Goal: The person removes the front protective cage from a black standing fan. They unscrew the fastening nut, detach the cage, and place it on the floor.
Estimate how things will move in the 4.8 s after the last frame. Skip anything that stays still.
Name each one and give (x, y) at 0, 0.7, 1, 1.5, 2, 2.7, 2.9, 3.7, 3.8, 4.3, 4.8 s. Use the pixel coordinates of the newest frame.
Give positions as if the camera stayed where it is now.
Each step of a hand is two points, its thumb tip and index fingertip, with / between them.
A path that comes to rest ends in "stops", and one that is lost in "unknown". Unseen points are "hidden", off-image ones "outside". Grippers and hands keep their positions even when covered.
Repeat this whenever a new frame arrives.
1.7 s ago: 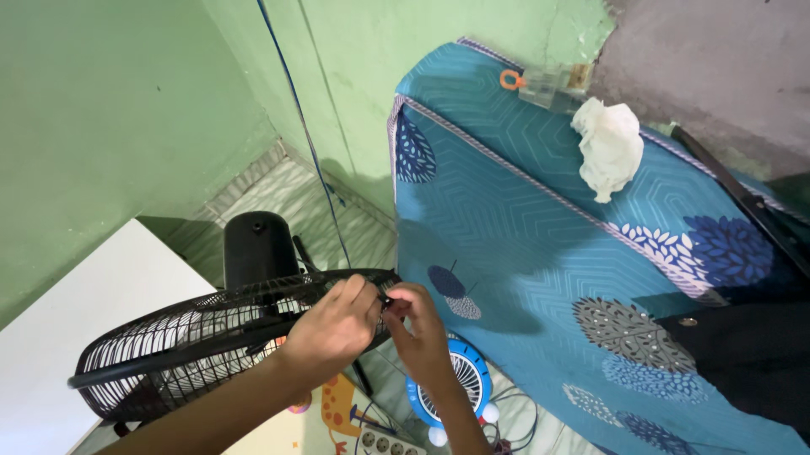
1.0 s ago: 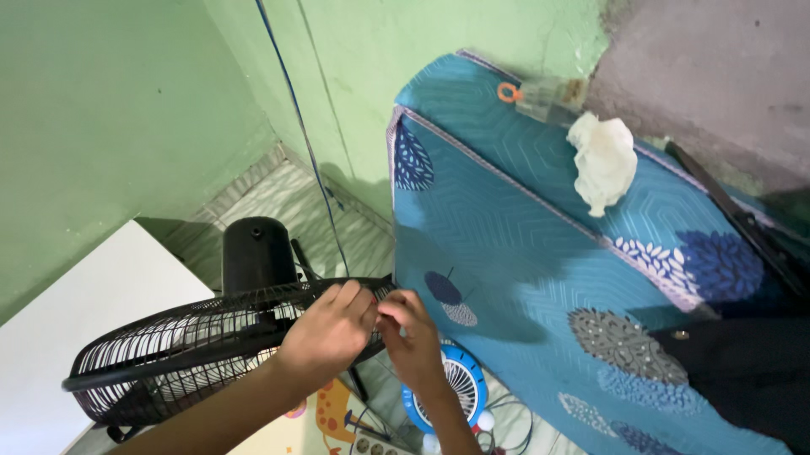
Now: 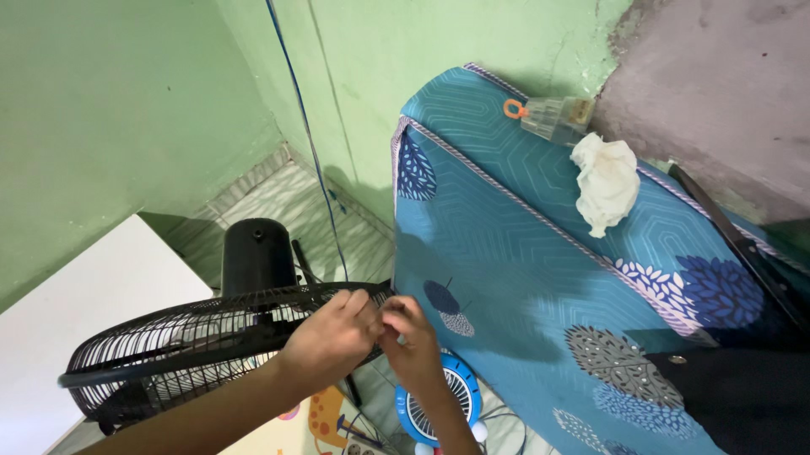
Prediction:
left hand: (359, 341)/(363, 325) (354, 332)/(360, 310) (359, 322)/(358, 307) (342, 344)/(359, 319) (355, 341)/(361, 318) (352, 335)/(363, 309) (344, 346)/(363, 319) (352, 345)/(362, 324) (350, 346)/(360, 326) (356, 343)/(363, 320) (359, 333)/(359, 316)

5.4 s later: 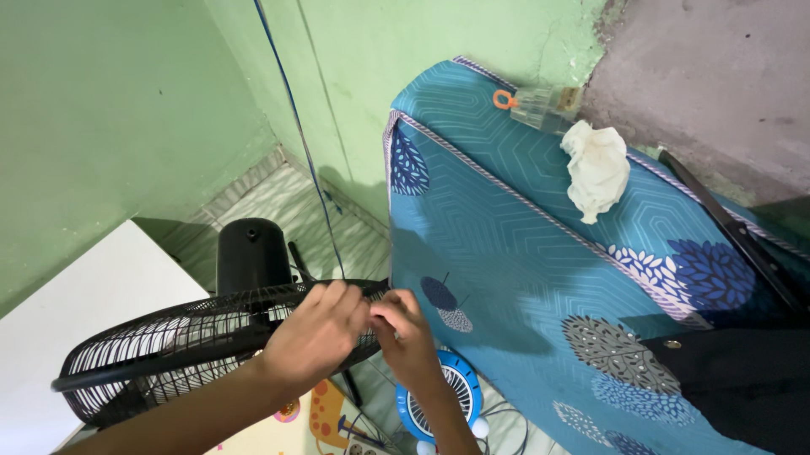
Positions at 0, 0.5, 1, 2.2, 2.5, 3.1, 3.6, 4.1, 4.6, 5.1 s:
black plastic rim ring: (220, 350) (217, 348) (219, 350) (217, 350) (218, 351) (211, 340) (195, 334) (183, 345) stops
left hand: (357, 337)/(358, 311) (349, 337)/(358, 316) (345, 342)/(351, 319) (340, 344)/(340, 326) (340, 343)/(345, 322) (331, 342)/(339, 319) (317, 347)/(323, 318) (320, 338)/(326, 318) (328, 330)/(333, 317) (326, 332)/(336, 318)
right hand: (373, 321)/(371, 310) (371, 323)/(376, 308) (375, 319)/(376, 308) (372, 319)/(374, 309) (374, 321)/(376, 308) (364, 317)/(363, 308) (355, 317)/(354, 310) stops

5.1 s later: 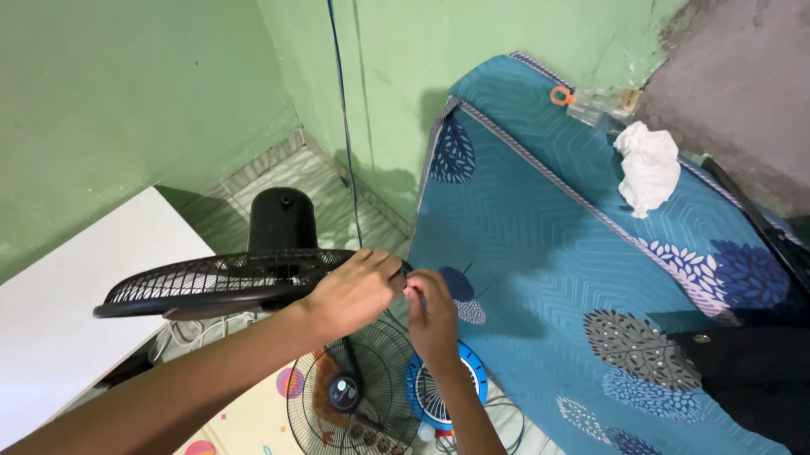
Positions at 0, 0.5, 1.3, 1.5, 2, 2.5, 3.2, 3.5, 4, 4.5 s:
black plastic rim ring: (251, 296) (250, 295) (255, 296) (256, 297) (263, 296) (264, 302) (217, 370) (102, 428) outside outside
left hand: (381, 296)/(391, 284) (376, 301)/(391, 289) (382, 299)/(390, 290) (383, 303)/(389, 292) (381, 301)/(393, 281) (366, 309)/(368, 318) (294, 333)/(302, 367) (194, 380)/(205, 417) (79, 448)/outside (153, 438)/(166, 445)
right hand: (409, 289)/(411, 282) (408, 292)/(409, 285) (406, 293)/(405, 287) (404, 296)/(406, 288) (404, 299)/(407, 289) (401, 296)/(403, 287) (344, 331)/(344, 318) (255, 366)/(254, 355) (152, 412)/(153, 401) (186, 431)/(185, 422)

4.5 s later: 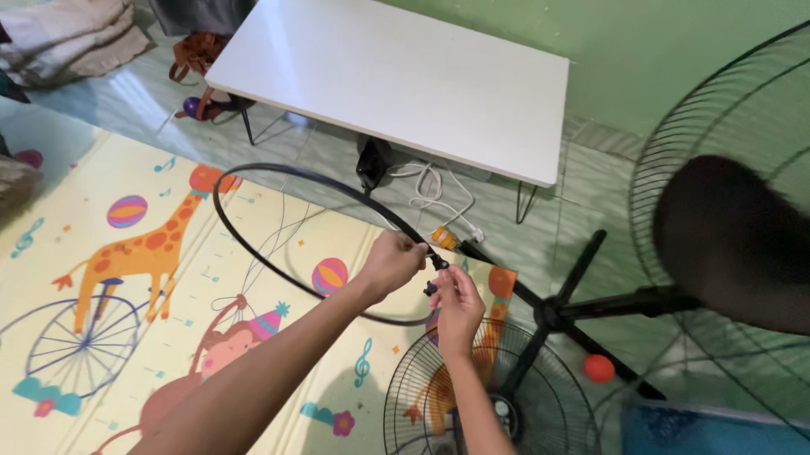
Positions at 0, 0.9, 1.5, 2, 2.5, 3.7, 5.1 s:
black plastic rim ring: (329, 244) (347, 260) (322, 267) (312, 279) (317, 296) stops
black wire front fan cage: (494, 412) (494, 412) (494, 412) (494, 412) (494, 412) (491, 434) (254, 330)
left hand: (425, 246)/(420, 265) (430, 253)/(429, 258) (398, 251)/(400, 257) (397, 251)/(397, 257) (428, 277)/(430, 275) (451, 333)/(436, 344) (125, 204)/(147, 238)
right hand: (444, 277)/(444, 267) (449, 274)/(433, 280) (424, 284)/(420, 287) (407, 286)/(412, 282) (444, 296)/(445, 286) (581, 378)/(588, 398) (406, 178)/(402, 187)

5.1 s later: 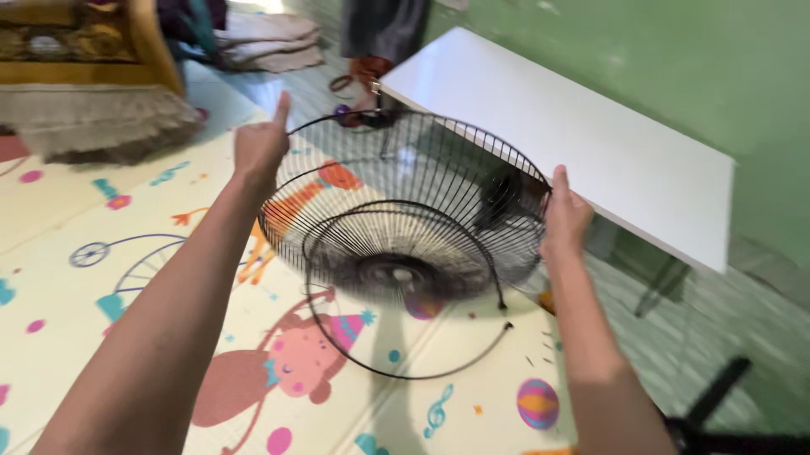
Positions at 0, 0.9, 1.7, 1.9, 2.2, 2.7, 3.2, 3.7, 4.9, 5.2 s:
black wire front fan cage: (404, 227) (272, 258) (279, 242) stops
left hand: (288, 103)/(287, 149) (323, 232)/(315, 240) (666, 274)/(659, 276) (688, 257)/(677, 259) (668, 264)/(656, 267) (716, 318)/(705, 310) outside outside unknown
right hand: (561, 175)/(548, 187) (422, 256)/(429, 247) (733, 313)/(745, 286) (764, 277)/(775, 252) (749, 272)/(755, 249) (769, 319)/(781, 291) outside outside unknown

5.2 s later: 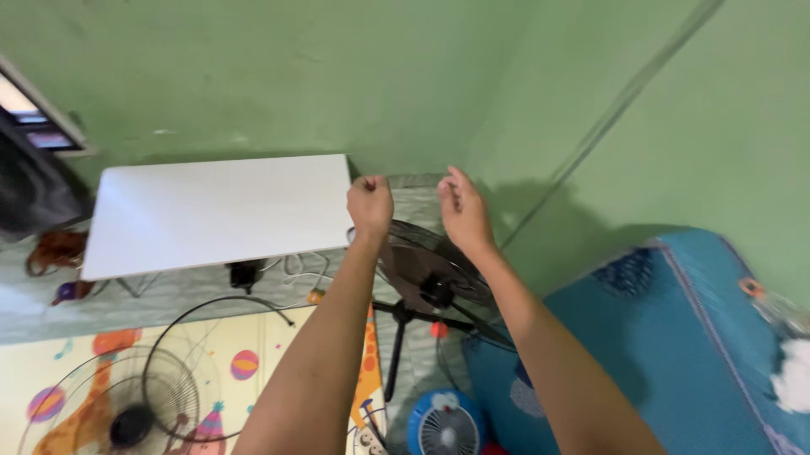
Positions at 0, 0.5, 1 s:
left hand: (380, 177)/(380, 185) (535, 193)/(544, 192) (509, 195)/(508, 197)
right hand: (441, 183)/(451, 167) (627, 228)/(614, 230) (563, 190)/(550, 186)

